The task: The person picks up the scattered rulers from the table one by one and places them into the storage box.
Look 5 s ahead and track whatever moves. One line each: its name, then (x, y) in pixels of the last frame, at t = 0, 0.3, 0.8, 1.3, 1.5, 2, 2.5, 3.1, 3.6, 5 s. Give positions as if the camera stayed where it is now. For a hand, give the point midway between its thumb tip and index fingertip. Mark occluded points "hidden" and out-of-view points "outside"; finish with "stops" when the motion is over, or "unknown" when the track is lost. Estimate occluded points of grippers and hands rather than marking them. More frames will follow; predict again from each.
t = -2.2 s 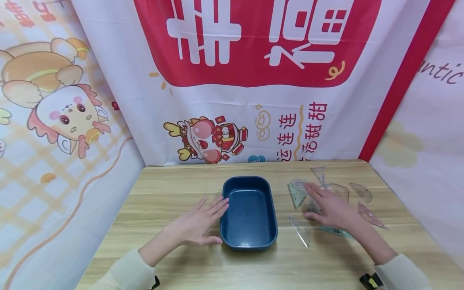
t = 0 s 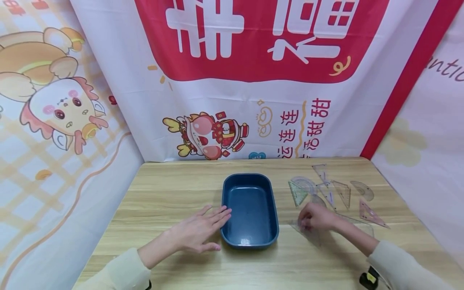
clear triangle ruler: (307, 230) (309, 222) (309, 215) (305, 211) (303, 210) (295, 207) (284, 202) (269, 198) (263, 196) (254, 205)
right hand: (297, 223) (298, 213) (300, 205) (298, 201) (298, 200) (289, 197) (278, 193) (264, 189) (256, 187) (245, 195)

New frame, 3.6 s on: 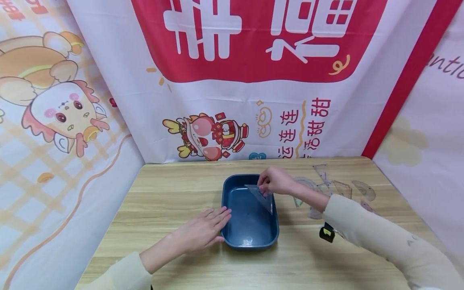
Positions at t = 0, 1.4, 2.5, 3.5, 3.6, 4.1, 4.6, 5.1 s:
clear triangle ruler: (262, 197) (253, 205) stops
green triangle ruler: (298, 201) (298, 201) (298, 201) (301, 195) (300, 194) (297, 192) stops
right hand: (255, 187) (245, 196) (267, 181) (292, 189) (293, 191) (293, 195) stops

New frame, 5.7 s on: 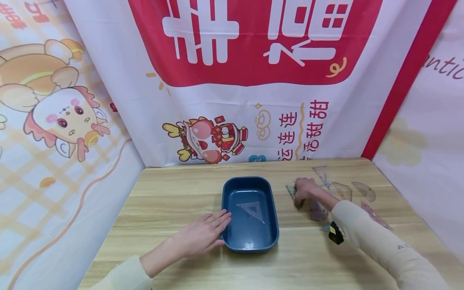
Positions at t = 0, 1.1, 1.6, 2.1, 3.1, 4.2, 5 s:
green triangle ruler: (293, 192) (299, 201) (301, 203) (300, 201) (291, 198) (270, 202) (261, 205)
right hand: (291, 197) (294, 194) (297, 194) (296, 193) (283, 191) (262, 196) (248, 195)

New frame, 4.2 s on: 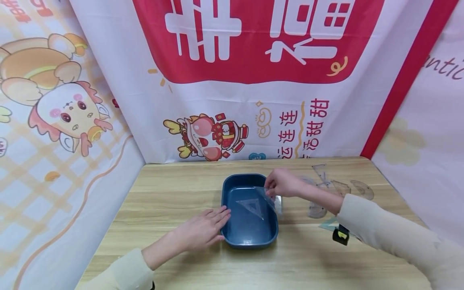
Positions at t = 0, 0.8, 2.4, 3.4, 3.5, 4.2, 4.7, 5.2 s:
green triangle ruler: (270, 199) (261, 202) (248, 208) (248, 213) stops
right hand: (262, 193) (249, 192) (238, 199) (261, 188) (264, 188) (289, 189) (303, 193) (313, 198)

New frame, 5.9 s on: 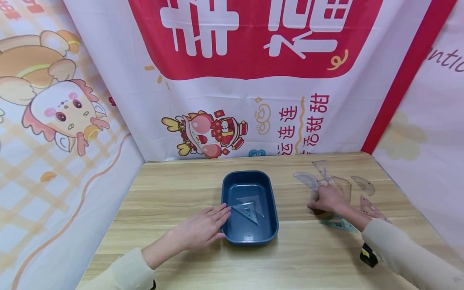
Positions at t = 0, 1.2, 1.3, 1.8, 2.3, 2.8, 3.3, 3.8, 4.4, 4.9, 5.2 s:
clear purplish protractor: (319, 209) (326, 205) (326, 204) (324, 201) (319, 201) (313, 199) (301, 200) (286, 197) (268, 195) (258, 196) (254, 198)
right hand: (309, 203) (318, 196) (318, 196) (315, 194) (309, 192) (302, 193) (290, 190) (276, 188) (258, 184) (248, 187) (246, 188)

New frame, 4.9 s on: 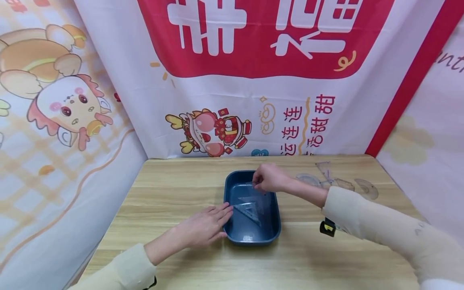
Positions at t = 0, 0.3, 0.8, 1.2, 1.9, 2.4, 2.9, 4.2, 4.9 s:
clear purplish protractor: (261, 196) (257, 198) (250, 203) (244, 204) (239, 207) (240, 212) stops
right hand: (251, 187) (249, 188) (243, 191) (238, 192) (239, 190) (256, 183) (277, 177) (306, 180) (307, 181)

